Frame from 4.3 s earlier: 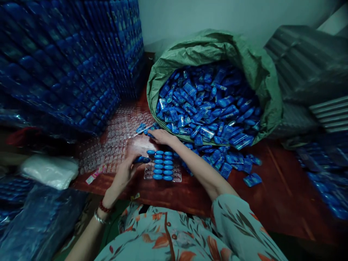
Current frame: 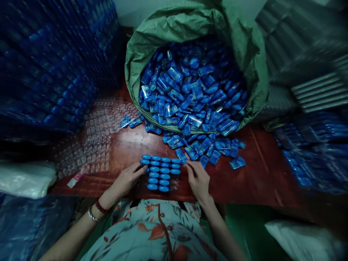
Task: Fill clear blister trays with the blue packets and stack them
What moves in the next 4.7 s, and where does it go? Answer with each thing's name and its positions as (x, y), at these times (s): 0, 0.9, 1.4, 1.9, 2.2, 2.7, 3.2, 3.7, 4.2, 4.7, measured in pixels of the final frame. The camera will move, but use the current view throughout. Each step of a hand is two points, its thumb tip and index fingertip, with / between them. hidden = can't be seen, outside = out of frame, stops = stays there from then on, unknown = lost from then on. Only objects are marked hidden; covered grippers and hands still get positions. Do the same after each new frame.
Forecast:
blue packet: hidden hidden hidden (156, 143) (155, 140) (152, 180) (150, 181) (153, 178) (149, 179) (149, 179)
blue packet: hidden hidden hidden (193, 153) (193, 153) (205, 177) (185, 185) stops
blue packet: hidden (158, 149) (158, 149) (158, 149) (158, 149) (158, 149) (158, 149) (158, 149) (160, 150) (145, 145)
left hand: (141, 174)/(150, 168) (136, 146)/(139, 144) (147, 143)/(146, 140) (153, 142)/(151, 139) (152, 138)/(147, 134) (141, 176)/(137, 170) (141, 180)/(149, 174) (143, 177)/(152, 171) (158, 147)/(165, 149) (142, 149)/(150, 144)
right hand: (185, 166)/(183, 158) (158, 143)/(158, 140) (167, 141)/(164, 137) (230, 207)/(227, 206) (195, 158)/(198, 155) (205, 177)/(202, 171) (190, 187)/(180, 182) (190, 185)/(181, 178) (199, 170)/(200, 158) (210, 176)/(210, 167)

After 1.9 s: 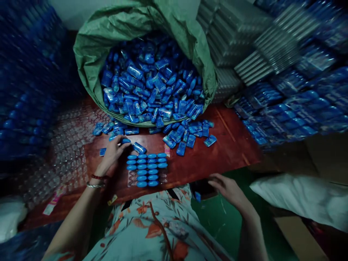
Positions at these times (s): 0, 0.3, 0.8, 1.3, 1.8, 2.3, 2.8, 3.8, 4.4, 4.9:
clear blister tray: (147, 170) (147, 170) (147, 170) (147, 170) (147, 170) (147, 170) (147, 170) (147, 170) (147, 170) (145, 161)
blue packet: (125, 141) (119, 137) (115, 174) (123, 177) (124, 173) (117, 175) stops
blue packet: (170, 142) (170, 142) (178, 160) (159, 172) (155, 169) (146, 169) stops
blue packet: (140, 148) (140, 148) (140, 148) (140, 148) (140, 148) (141, 148) (124, 148) (126, 184) (124, 185) (117, 173)
blue packet: hidden hidden (181, 151) (181, 151) (181, 151) (181, 152) (185, 153) (163, 176) (161, 176) (158, 166)
left hand: (130, 142)/(127, 140) (126, 138)/(121, 136) (120, 177)/(115, 173) (124, 182)/(131, 174) (125, 178)/(133, 170) (137, 146)/(144, 146) (121, 152)/(128, 145) (125, 193)/(134, 183) (126, 192)/(134, 183) (123, 162)/(127, 160)
right hand: (208, 180)/(207, 179) (173, 146)/(175, 144) (182, 160)/(180, 155) (172, 173)/(163, 172) (172, 172)/(163, 168) (180, 156)/(178, 145) (188, 159)/(187, 151) (177, 180)/(160, 178) (174, 181)/(159, 177) (162, 166)/(156, 163)

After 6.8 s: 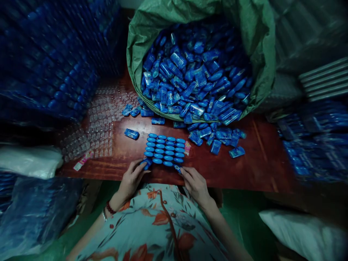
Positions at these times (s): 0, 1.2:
blue packet: (146, 164) (151, 153)
left hand: (145, 171)/(148, 164) (147, 153)/(151, 154)
right hand: (187, 176)/(178, 170) (181, 168)/(173, 160)

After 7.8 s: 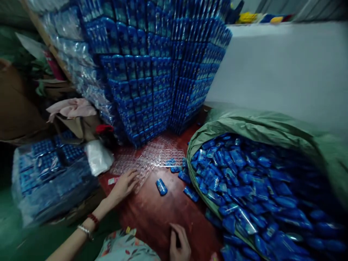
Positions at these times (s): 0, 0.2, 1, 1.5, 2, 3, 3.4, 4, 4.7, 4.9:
clear blister tray: hidden hidden (176, 223) (169, 233) (169, 233) (169, 233) (149, 232) (180, 258) outside outside
bunch of blue packets: hidden hidden hidden (233, 192) (230, 192) (186, 209) (180, 193) (183, 194) stops
blue packet: hidden hidden hidden hidden hidden hidden hidden (185, 222) (184, 219) (172, 214)
blue packet: hidden hidden hidden hidden hidden hidden hidden hidden (217, 245) outside
left hand: (137, 180)/(141, 174) (141, 185)/(142, 176) (152, 182)/(157, 176) (214, 178)/(213, 171) (232, 182)/(226, 176) (158, 195)/(164, 189) (137, 247)/(151, 233) outside/(184, 258) (182, 220)/(183, 217) (172, 216)/(175, 210)
right hand: (174, 232)/(168, 226) (169, 196)/(164, 186) (181, 248)/(171, 237) (274, 221)/(273, 214) (234, 187)/(234, 190) (190, 256)/(196, 236) (170, 210)/(175, 195) (202, 239)/(196, 224) (210, 238)/(213, 228) (212, 258)/(218, 247)

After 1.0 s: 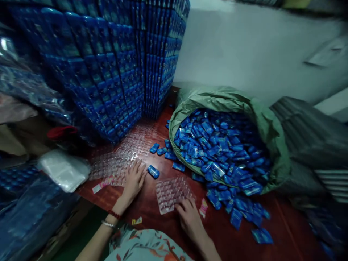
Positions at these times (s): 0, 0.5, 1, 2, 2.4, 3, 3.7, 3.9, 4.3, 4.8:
clear blister tray: (174, 194) (170, 204) (170, 204) (170, 204) (155, 213) (187, 217) (200, 217) stops
bunch of blue packets: hidden (210, 153) (207, 154) (184, 181) (174, 171) (180, 171) stops
blue packet: hidden hidden hidden hidden hidden (181, 190) (180, 188) (172, 189) (171, 203) (179, 203)
blue packet: hidden hidden hidden hidden hidden hidden (210, 195) (212, 207) (196, 211) (196, 207)
left hand: (144, 172)/(146, 164) (196, 148)/(194, 143) (207, 147)/(201, 144) (154, 180)/(158, 173) (147, 230)/(155, 213) (178, 229)/(186, 215) (178, 190)/(178, 187) (171, 191)/(171, 185) (166, 207)/(171, 198) (171, 204)/(172, 199)
right hand: (182, 209)/(173, 206) (234, 162)/(232, 158) (209, 150)/(208, 152) (191, 210)/(191, 195) (166, 187)/(167, 173) (196, 195)/(189, 187) (200, 192)/(200, 184) (205, 203)/(206, 194) (191, 220)/(192, 211) (191, 215)/(190, 207)

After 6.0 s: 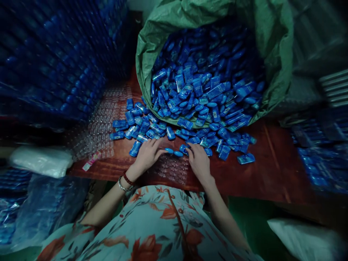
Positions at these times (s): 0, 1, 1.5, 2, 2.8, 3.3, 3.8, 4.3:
blue packet: (145, 139) (161, 155) (166, 155) stops
blue packet: (185, 149) (177, 161) (175, 157) stops
blue packet: (135, 149) (135, 149) (135, 149) (133, 151) (152, 164) (163, 162) stops
blue packet: (206, 152) (206, 152) (206, 152) (204, 152) (191, 166) (175, 165) stops
left hand: (163, 148)/(162, 138) (158, 157)/(164, 148) (165, 161)/(170, 160) (147, 154)/(151, 148) (148, 167)/(147, 160) (161, 166)/(164, 166) (160, 165)/(166, 159) (159, 137)/(151, 133)
right hand: (187, 148)/(185, 143) (181, 166)/(178, 159) (178, 161)/(170, 155) (201, 159)/(202, 151) (194, 168)/(193, 162) (176, 168)/(169, 163) (176, 167)/(172, 158) (181, 141)/(191, 135)

